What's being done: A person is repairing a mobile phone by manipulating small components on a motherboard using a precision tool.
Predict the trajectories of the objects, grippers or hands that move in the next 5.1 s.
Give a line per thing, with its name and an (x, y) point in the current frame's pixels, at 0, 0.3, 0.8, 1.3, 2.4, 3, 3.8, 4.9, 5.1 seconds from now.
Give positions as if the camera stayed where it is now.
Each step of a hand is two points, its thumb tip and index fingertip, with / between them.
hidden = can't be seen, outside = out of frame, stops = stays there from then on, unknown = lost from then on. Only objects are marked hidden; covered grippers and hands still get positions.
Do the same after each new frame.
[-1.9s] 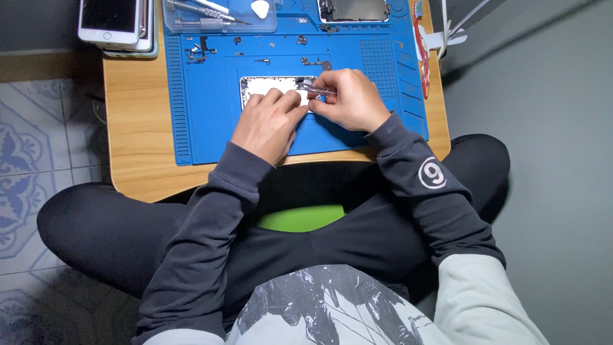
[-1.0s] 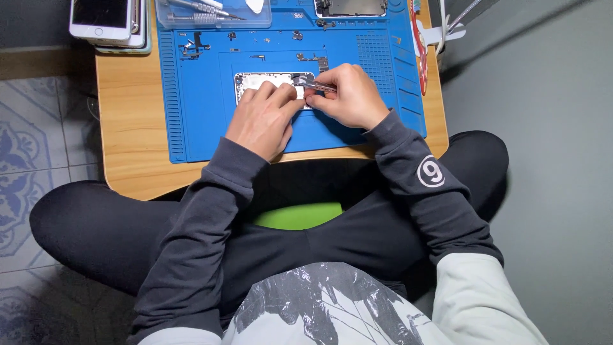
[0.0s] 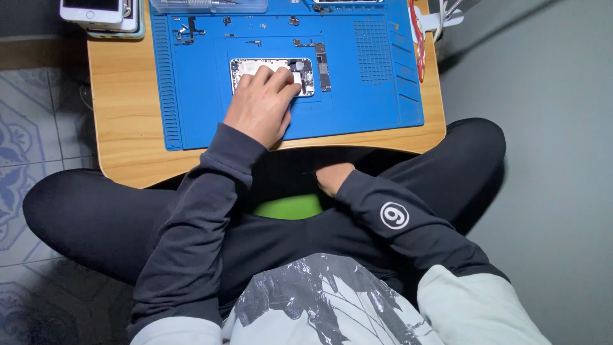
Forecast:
metal tweezers: hidden hidden hidden hidden hidden hidden hidden (314, 90) (296, 93)
left hand: (284, 103)/(294, 90) (284, 102)/(295, 89) (284, 99)/(293, 84) (285, 99)/(293, 84) (285, 97)/(294, 82) (282, 99)/(292, 84) (283, 99)/(291, 83) (228, 64)/(236, 47) (228, 65)/(236, 49)
right hand: (321, 182)/(327, 185) (328, 182)/(332, 185) (326, 185)/(330, 188) (322, 185)/(327, 187) (314, 190)/(316, 191) (313, 189)/(316, 190) (311, 185)/(314, 182) (291, 98)/(286, 97) (282, 95)/(272, 88)

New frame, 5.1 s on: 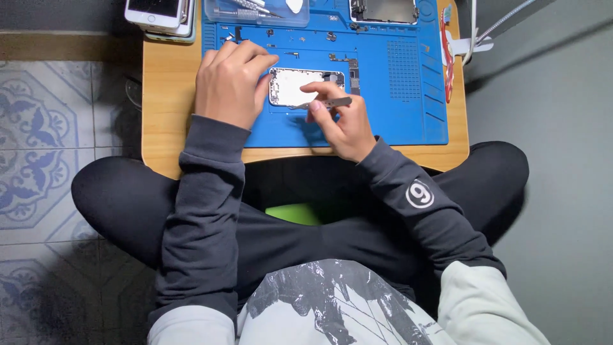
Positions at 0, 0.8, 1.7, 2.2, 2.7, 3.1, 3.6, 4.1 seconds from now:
metal tweezers: (326, 103) (298, 121) (300, 122) (318, 112) (343, 107) (365, 109) (397, 89) (399, 90)
left hand: (263, 72)/(273, 58) (264, 76)/(273, 65) (265, 78)/(272, 64) (282, 80)/(282, 74) (305, 93)/(307, 92) (314, 101)/(316, 98) (318, 104)/(317, 104) (321, 105)/(321, 106)
right hand: (312, 104)/(303, 97) (289, 123)/(284, 115) (290, 124)/(285, 118) (310, 113)/(302, 108) (334, 102)/(329, 104) (353, 101)/(350, 105) (387, 94)/(386, 92) (372, 94)/(371, 92)

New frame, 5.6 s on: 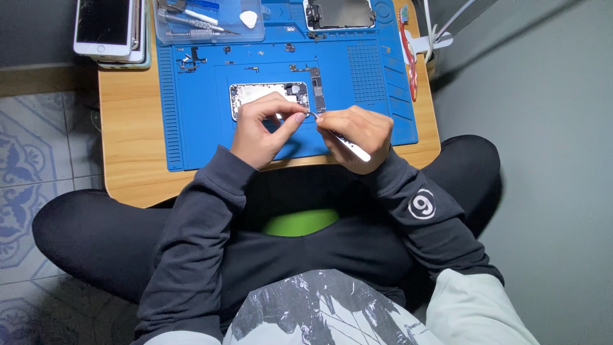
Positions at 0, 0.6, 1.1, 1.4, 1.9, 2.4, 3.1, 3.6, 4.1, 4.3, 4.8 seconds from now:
metal tweezers: (343, 140) (342, 124) (341, 107) (341, 103) (333, 104) (330, 104) (337, 98) stops
left hand: (304, 115)/(306, 111) (298, 113)/(301, 111) (291, 111)/(293, 108) (292, 113)/(298, 108) (295, 115)/(301, 109) (297, 114)/(303, 108) (293, 108)/(300, 104) (293, 99)/(295, 103) (294, 95)/(292, 100) (292, 98)/(293, 102) (293, 103)/(296, 101)
right hand: (319, 127)/(315, 124) (315, 115)/(314, 116) (319, 108)/(317, 106) (322, 109)/(320, 106) (318, 111)/(316, 110) (318, 111)/(315, 108) (322, 107)/(317, 104) stops

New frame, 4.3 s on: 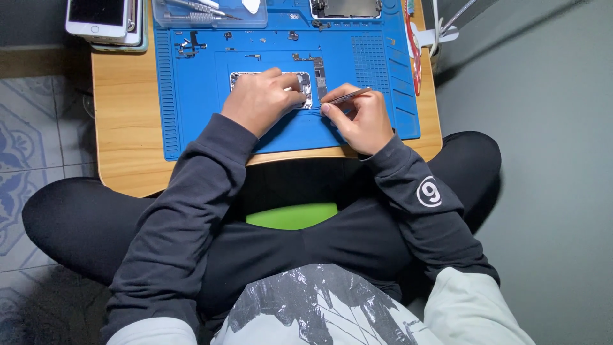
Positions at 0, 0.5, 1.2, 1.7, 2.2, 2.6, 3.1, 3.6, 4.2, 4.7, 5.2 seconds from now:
metal tweezers: (344, 97) (343, 97) (336, 96) (339, 96) (351, 95) (328, 125) (321, 126) (342, 103) (314, 109) (311, 109) (342, 117)
left hand: (295, 94)/(295, 99) (295, 99)/(298, 98) (298, 105)/(302, 104) (300, 106)/(302, 107) (292, 102)/(304, 102) (289, 98)/(303, 99) (251, 72)/(264, 52) (238, 83)/(244, 65) (248, 94)/(251, 76) (252, 97)/(254, 79) (296, 115)/(297, 105)
right hand: (328, 106)/(324, 103) (325, 108)/(323, 104) (323, 109)/(321, 105) (327, 107)/(322, 103) (333, 98)/(329, 91) (318, 121)/(311, 113) (316, 125)/(308, 114) (318, 103)/(316, 89) (301, 110)/(302, 103) (301, 108)/(300, 104) (329, 112)/(328, 113)

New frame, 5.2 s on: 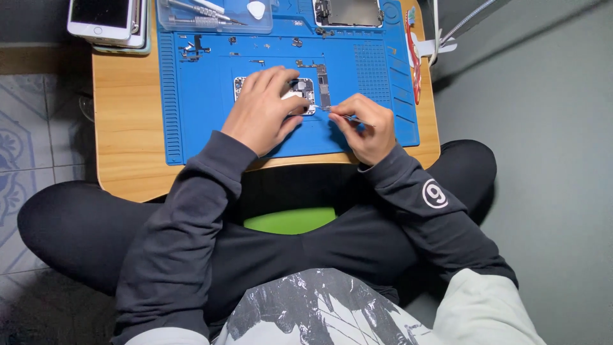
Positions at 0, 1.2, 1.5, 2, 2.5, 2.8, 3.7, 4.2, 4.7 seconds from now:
metal tweezers: (345, 117) (338, 119) (338, 117) (350, 111) (392, 70) (396, 39) hidden hidden hidden
left hand: (298, 115)/(299, 104) (297, 113)/(304, 106) (298, 113)/(304, 107) (298, 114)/(304, 106) (300, 109)/(306, 98) (300, 107)/(306, 97) (300, 104)/(305, 95) stops
right hand: (331, 112)/(331, 113) (326, 116)/(326, 119) (326, 115)/(326, 115) (332, 110)/(330, 109) (380, 80)/(383, 50) (390, 57)/(395, 27) (392, 55)/(391, 49) (392, 54)/(391, 48) (391, 51)/(392, 44)

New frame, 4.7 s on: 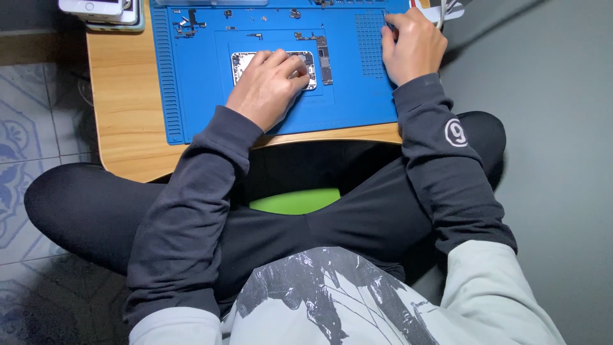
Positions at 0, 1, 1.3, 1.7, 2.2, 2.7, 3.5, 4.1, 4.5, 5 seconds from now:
blue-handled screwdriver: hidden hidden hidden hidden hidden outside (317, 25) (325, 80) (329, 63) (324, 65)
left hand: (298, 82)/(304, 76) (297, 83)/(303, 80) (297, 82)/(301, 80) (298, 84)/(302, 82) (298, 83)/(302, 84) (291, 80)/(291, 83) (297, 86)/(300, 84) stops
right hand: (390, 26)/(390, 19) (390, 31)/(390, 16) (390, 35)/(388, 22) (390, 32)/(388, 20) (382, 21)/(381, 10) outside (316, 29)/(318, 13) (325, 89)/(325, 67) (323, 71)/(335, 49) (316, 72)/(331, 51)

